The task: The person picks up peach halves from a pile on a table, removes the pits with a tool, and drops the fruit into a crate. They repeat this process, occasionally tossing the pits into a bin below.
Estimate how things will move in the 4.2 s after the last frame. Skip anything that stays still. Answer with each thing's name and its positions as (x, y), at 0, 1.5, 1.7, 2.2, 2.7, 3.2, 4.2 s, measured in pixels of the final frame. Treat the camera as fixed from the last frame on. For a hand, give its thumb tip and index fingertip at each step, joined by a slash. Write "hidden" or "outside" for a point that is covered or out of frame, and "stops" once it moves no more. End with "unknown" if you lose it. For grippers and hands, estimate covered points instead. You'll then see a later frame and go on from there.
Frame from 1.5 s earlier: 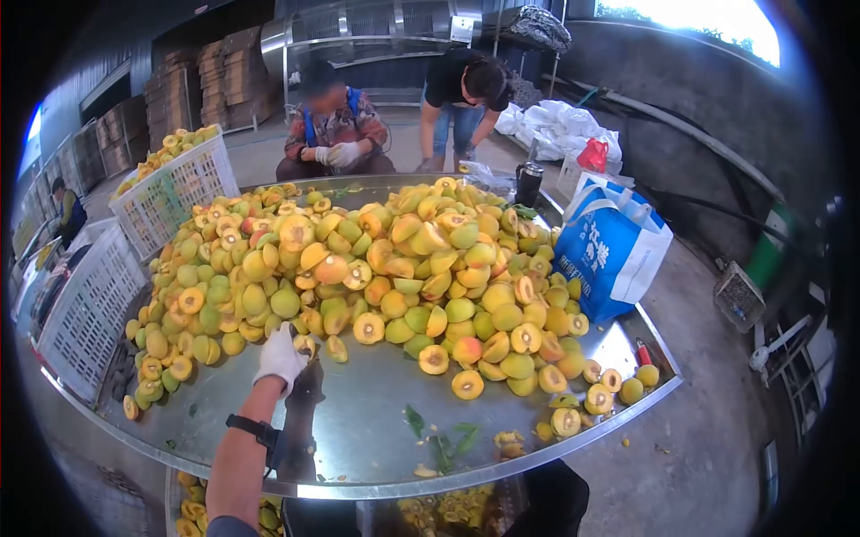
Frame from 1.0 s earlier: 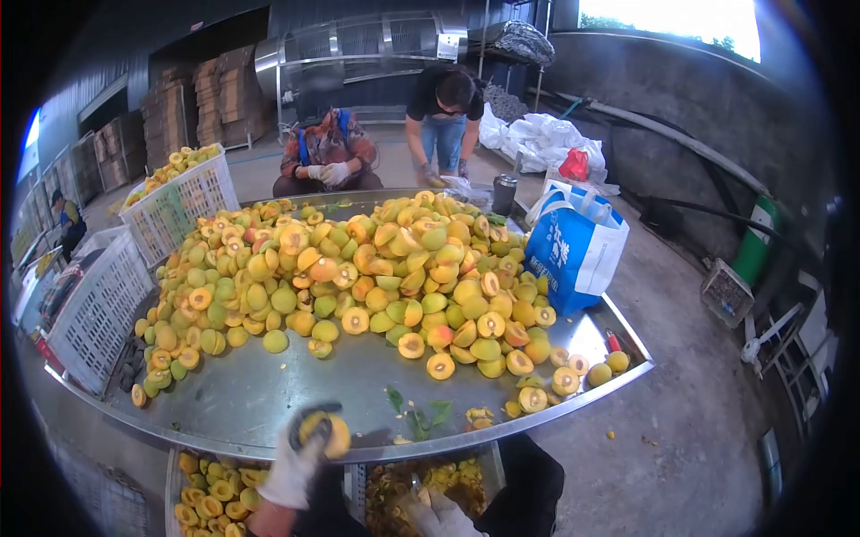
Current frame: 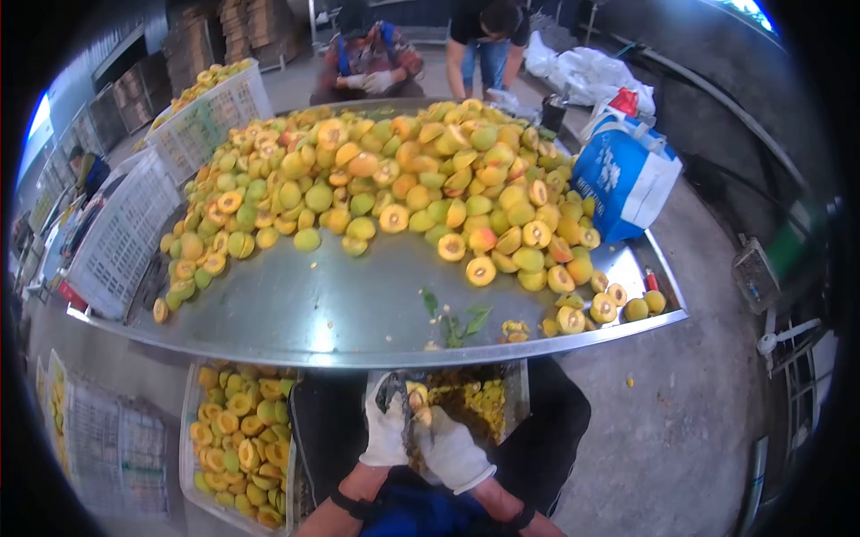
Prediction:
pitting tool: (423, 413) (417, 420) (417, 422) (413, 422) (452, 427) (441, 432) (444, 421)
yellow peach half: (415, 396) (410, 408) (419, 407) (418, 409) (262, 402) hidden hidden
yellow-green peach half: (355, 246) (355, 246) (355, 246) (355, 246) (355, 246) (355, 246) (364, 296)
left hand: (398, 386)/(406, 383) (389, 379)/(418, 392) (416, 391)/(424, 385) (397, 381)/(421, 392) (253, 386)/(253, 383) (258, 390)/(254, 381) (379, 298)/(380, 276)
right hand: (419, 429)/(422, 423) (416, 432)/(409, 451) (412, 432)/(409, 449) (414, 441)/(410, 455) (447, 436)/(446, 447) (439, 439)/(441, 444) (447, 438)/(445, 433)

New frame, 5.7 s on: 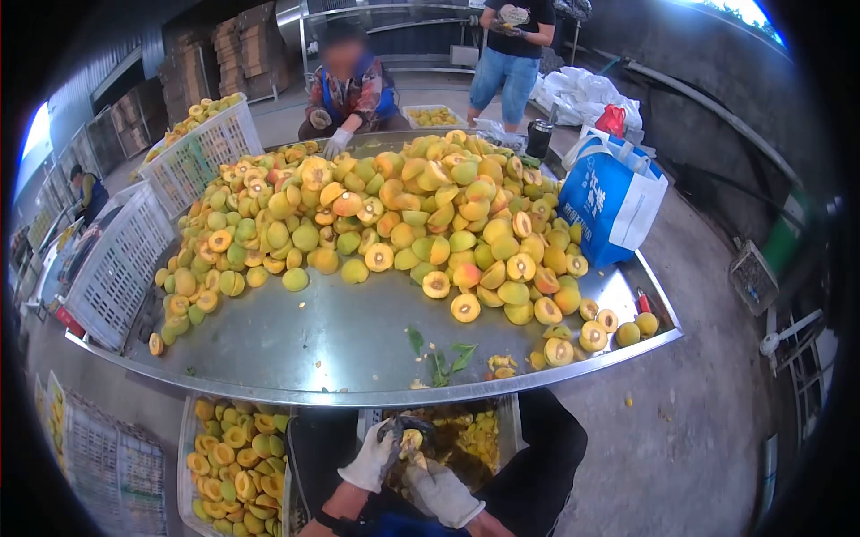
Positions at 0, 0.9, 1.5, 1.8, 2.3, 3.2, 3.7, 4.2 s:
pitting tool: (417, 458) (405, 464) (423, 447) (441, 462) (430, 469) (449, 454) (451, 450) (445, 445)
yellow-green peach half: (411, 440) (408, 447) (373, 438) hidden hidden hidden hidden hidden
yellow peach half: (465, 307) (465, 307) (465, 307) (465, 307) (465, 307) (477, 311) (429, 418) (431, 429)
left hand: (399, 428)/(407, 423) (383, 424)/(406, 426) (344, 435)/(351, 428) (252, 419)/(249, 412) (249, 403)/(256, 396) (480, 316)/(478, 288) (416, 403)/(426, 387) (418, 418)/(432, 411)
right hand: (412, 472)/(406, 474) (399, 475)/(397, 489) (429, 464)/(429, 479) (440, 474)/(442, 483) (428, 475)/(433, 481) (448, 465)/(451, 466) (445, 464)/(447, 456) (440, 461)/(441, 456)

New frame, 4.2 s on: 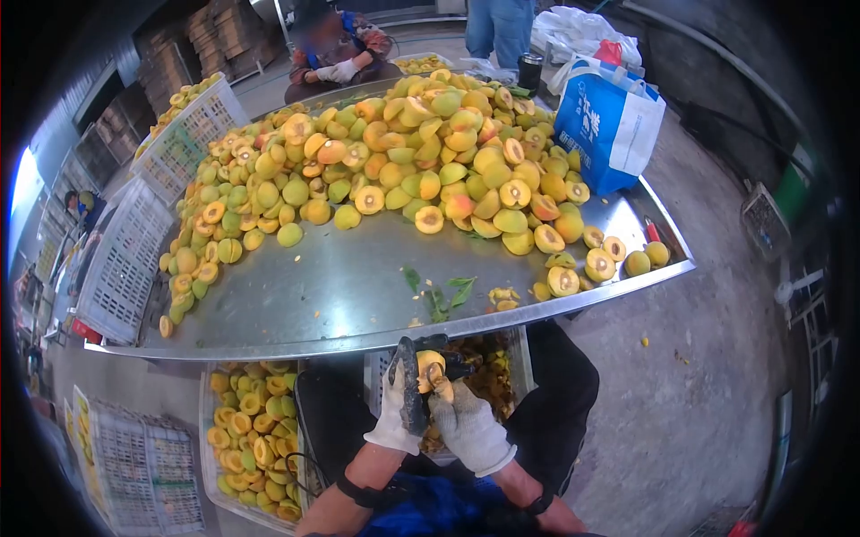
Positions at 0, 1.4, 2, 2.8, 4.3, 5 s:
pitting tool: (442, 385) (442, 392) (436, 390) (437, 403) (447, 407) (452, 404)
yellow peach half: (429, 369) (440, 370) (435, 371) (444, 383) hidden hidden
left hand: (410, 357)/(426, 349) (436, 353)/(445, 352) (426, 347)/(441, 354) (423, 367)/(452, 366) (293, 362)/(287, 352) (414, 235)/(405, 211)
right hand: (437, 403)/(439, 398) (435, 404)/(431, 398) (430, 403)/(426, 405) (441, 413)/(439, 438) (443, 413)/(442, 423) (446, 408)/(450, 416)

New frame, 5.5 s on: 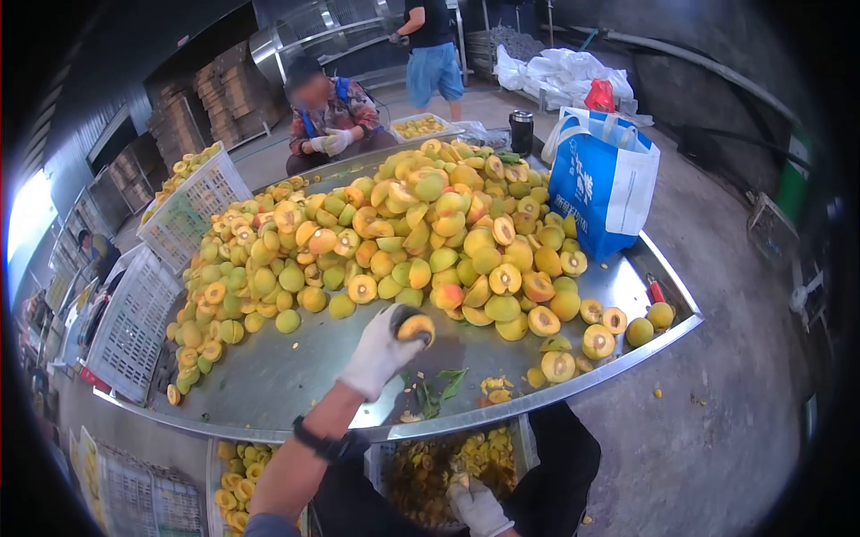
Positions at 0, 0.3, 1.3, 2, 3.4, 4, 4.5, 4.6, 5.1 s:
pitting tool: (461, 481) (428, 490) (409, 493) (395, 495) hidden (433, 475) (364, 465) (366, 466) (377, 479)
orange-yellow peach half: (415, 330) (377, 461) (405, 474) (404, 482) hidden hidden hidden hidden hidden
yellow-green peach half: (341, 306) (341, 306) (341, 306) (341, 306) (341, 306) (315, 349) (350, 445) (355, 445) (383, 461)
left hand: (422, 342)/(415, 316) (345, 456)/(373, 447) (386, 465)/(406, 462) (381, 463)/(411, 466) (266, 361)/(263, 343) (292, 339)/(312, 326) (308, 446)/(343, 423) (320, 453)/(347, 425) (369, 453)/(377, 438)
right hand: (455, 487)/(451, 498) (420, 504)/(425, 499) (405, 508)/(407, 502) (397, 505)/(398, 527) (422, 491)/(429, 507) (426, 483)/(429, 485) (359, 482)/(365, 471) (361, 483)/(365, 471) (370, 492)/(367, 498)

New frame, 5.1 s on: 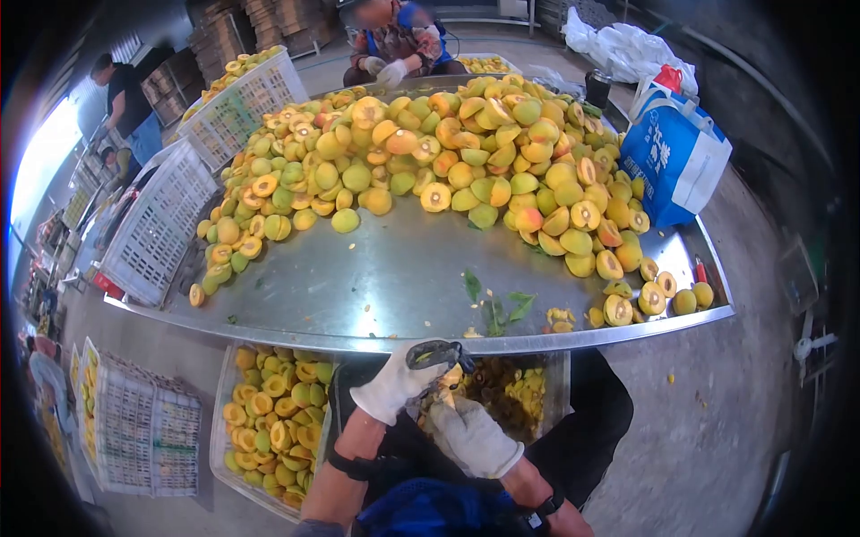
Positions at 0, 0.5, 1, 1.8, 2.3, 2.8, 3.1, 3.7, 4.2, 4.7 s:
pitting tool: (446, 396) (446, 408) (481, 414) (479, 417) (473, 416) (436, 385) (440, 394) (438, 403) stops
yellow-green peach half: (449, 377) (439, 364) (281, 384) hidden hidden hidden hidden hidden hidden hidden
green-skinned peach half: (345, 220) (345, 220) (345, 220) (345, 220) (358, 253) (419, 365) (426, 372) (433, 383) (438, 395) (447, 388)
left hand: (448, 365)/(455, 349) (398, 328)/(454, 338) (258, 368)/(272, 364) (337, 224)/(325, 205) (348, 232)/(365, 226) (384, 344)/(426, 342) (409, 362)/(420, 350) (436, 367)/(439, 351) (433, 379)/(448, 367) (433, 360)/(453, 367)
right hand: (437, 411)/(428, 419) (460, 418)/(447, 443) (479, 425)/(476, 436) (477, 435)/(476, 425) (476, 418)/(479, 421) (431, 409)/(436, 398) (432, 414)/(436, 403) (434, 417)/(431, 426) (436, 421)/(434, 446) (443, 421)/(436, 442)

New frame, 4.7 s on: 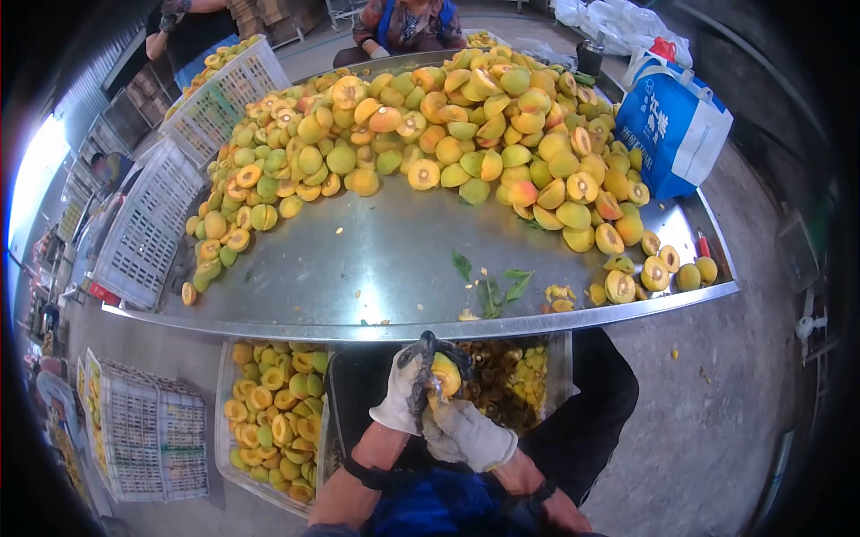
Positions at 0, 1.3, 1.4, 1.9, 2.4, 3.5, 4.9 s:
pitting tool: (434, 395) (462, 406) (461, 405) (459, 401) (456, 395) (451, 390) (449, 408)
golden peach half: (364, 181) (364, 181) (364, 181) (365, 184) (403, 353) (431, 351) (461, 382)
left hand: (425, 348)/(447, 353) (245, 272)/(249, 261) (289, 227)/(284, 212) (373, 190)/(362, 173) (352, 328)/(412, 327) (442, 354)/(439, 340) (448, 369)/(460, 357)
right hand: (438, 412)/(433, 434) (459, 414)/(470, 417) (462, 416)/(472, 415) (479, 417)/(471, 402) (450, 412)/(454, 403) (437, 409)/(438, 404) (455, 418)/(452, 448)

